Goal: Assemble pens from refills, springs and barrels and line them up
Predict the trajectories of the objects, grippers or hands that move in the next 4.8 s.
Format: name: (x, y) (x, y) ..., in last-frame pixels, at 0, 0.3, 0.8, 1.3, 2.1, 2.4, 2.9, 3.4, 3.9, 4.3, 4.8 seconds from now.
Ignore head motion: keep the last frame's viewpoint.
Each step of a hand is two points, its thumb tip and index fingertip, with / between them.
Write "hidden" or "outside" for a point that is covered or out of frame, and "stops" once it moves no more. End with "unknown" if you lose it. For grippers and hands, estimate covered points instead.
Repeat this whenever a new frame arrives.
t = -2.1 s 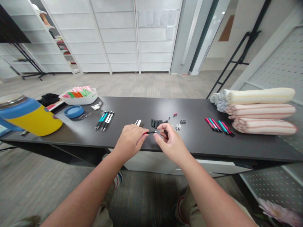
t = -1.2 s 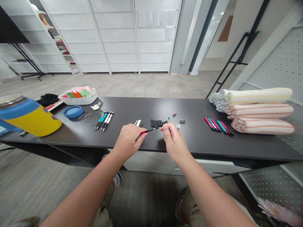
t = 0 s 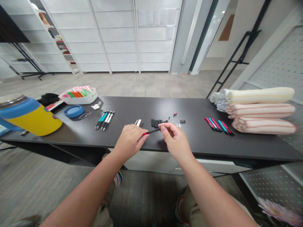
right hand: (161, 127)/(158, 127) (162, 127)/(158, 127) (160, 127)/(157, 127) (157, 130)/(154, 130) (156, 131)/(153, 131) (159, 129)/(156, 128) (163, 131)/(166, 126) (163, 135)/(165, 129) (163, 133)/(166, 129) (163, 134)/(169, 131) (162, 136)/(169, 131)

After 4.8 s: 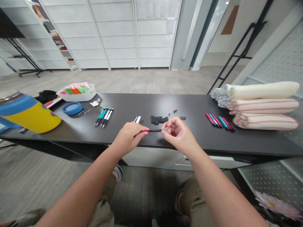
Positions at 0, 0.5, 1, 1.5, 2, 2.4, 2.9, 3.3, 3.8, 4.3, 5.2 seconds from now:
silver pen tip: hidden hidden hidden hidden hidden hidden hidden hidden hidden (185, 118) (169, 123)
right hand: (162, 132)/(169, 127) (161, 134)/(167, 129) (160, 136)/(167, 129) (160, 137)/(166, 130) (159, 136)/(165, 129) (158, 137)/(164, 130) (158, 137)/(164, 130) (158, 137)/(164, 130) (189, 118)/(186, 115) (187, 120)/(186, 118) (171, 125)/(171, 125)

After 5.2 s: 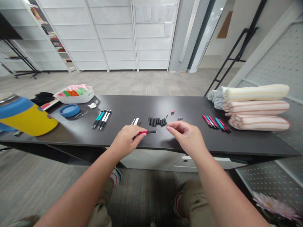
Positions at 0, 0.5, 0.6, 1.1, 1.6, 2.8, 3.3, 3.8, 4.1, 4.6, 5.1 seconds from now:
red pen with black grip: (143, 132) (144, 133) (145, 133) (145, 133) (145, 134) (146, 133) (131, 124) (129, 120) (129, 119) (136, 122) (138, 122)
silver pen tip: (167, 125) (159, 132) (159, 133) (157, 134) (157, 134) hidden (136, 113) (116, 110) (115, 110) (120, 114) (122, 115)
left hand: (145, 135)/(146, 133) (145, 135)/(147, 133) (145, 135)/(147, 133) (145, 136)/(147, 134) (146, 137)/(147, 134) (143, 135)/(144, 134) (135, 125)/(135, 124) (128, 117)/(129, 118) (127, 116)/(128, 116) (134, 120)/(133, 118) (137, 121)/(136, 119)
right hand: (168, 127)/(168, 127) (161, 134)/(160, 132) (161, 134)/(160, 132) (159, 136)/(157, 134) (158, 134)/(159, 138) (155, 131)/(157, 141) (178, 112)/(177, 112) (175, 113)/(174, 113) (176, 111)/(175, 110) (151, 130)/(153, 129) (152, 131)/(153, 130)

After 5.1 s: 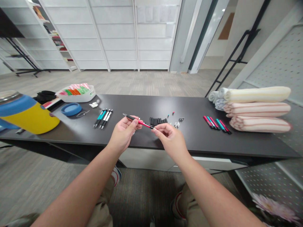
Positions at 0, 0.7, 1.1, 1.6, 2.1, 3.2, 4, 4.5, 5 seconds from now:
red pen with black grip: (139, 122) (139, 122) (139, 122) (139, 122) (138, 122) (140, 121) (143, 121) (120, 113) (112, 118)
left hand: (139, 120)/(138, 119) (138, 120)/(137, 119) (138, 121)/(138, 119) (138, 121)/(138, 119) (138, 120)/(138, 119) (145, 122)/(131, 112) (138, 125)/(138, 113) (120, 119)/(120, 115) (111, 121)/(110, 122)
right hand: (153, 130)/(154, 130) (153, 132)/(151, 136) (153, 132)/(152, 136) (153, 132)/(153, 137) (153, 132)/(152, 137) (152, 133)/(151, 137) (156, 130)/(152, 135) (155, 130)/(153, 134) (155, 130)/(152, 137)

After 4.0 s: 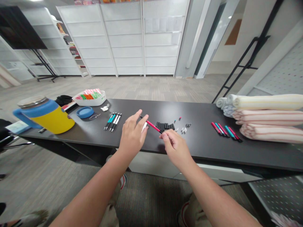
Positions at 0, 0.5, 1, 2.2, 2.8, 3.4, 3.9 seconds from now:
red pen with black grip: (151, 125) (130, 117) (122, 121) (119, 122) stops
white ink refill: hidden (139, 130) (139, 130) (141, 128) (141, 127) (141, 126) (143, 118)
red pen barrel: (235, 134) (235, 134) (235, 134) (235, 134) (235, 134) (234, 134) (186, 125)
left hand: (147, 128)/(147, 117) (129, 122)/(129, 119) (121, 124)/(119, 125) (136, 132)/(135, 135) (136, 132)/(135, 136) (135, 130)/(135, 134) (141, 124)/(140, 123)
right hand: (164, 134)/(160, 139) (163, 134)/(161, 138) (163, 135)/(159, 141) (161, 136)/(159, 144) (203, 123)/(198, 124) (239, 140)/(238, 142) (194, 132)/(193, 131)

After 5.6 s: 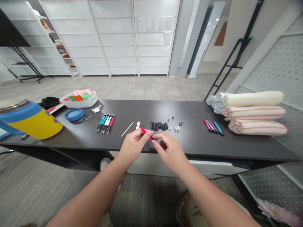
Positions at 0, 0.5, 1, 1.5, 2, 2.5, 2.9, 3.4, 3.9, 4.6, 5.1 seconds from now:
left hand: (150, 133)/(152, 134) (149, 134)/(151, 139) (149, 135)/(150, 140) (151, 135)/(151, 140) (151, 135)/(151, 140) (151, 136)/(151, 141) (151, 136)/(151, 141) (151, 136)/(151, 141) (149, 134)/(151, 139) (154, 136)/(154, 139) (155, 131)/(155, 135)
right hand: (154, 141)/(153, 139) (181, 130)/(181, 128) (180, 130)/(181, 129) (179, 129)/(181, 130) (178, 127)/(178, 127) (174, 127)/(173, 127) (173, 128)/(172, 128) (170, 131)/(171, 130) (167, 134)/(167, 134) (159, 138)/(157, 140) (157, 134)/(157, 133)

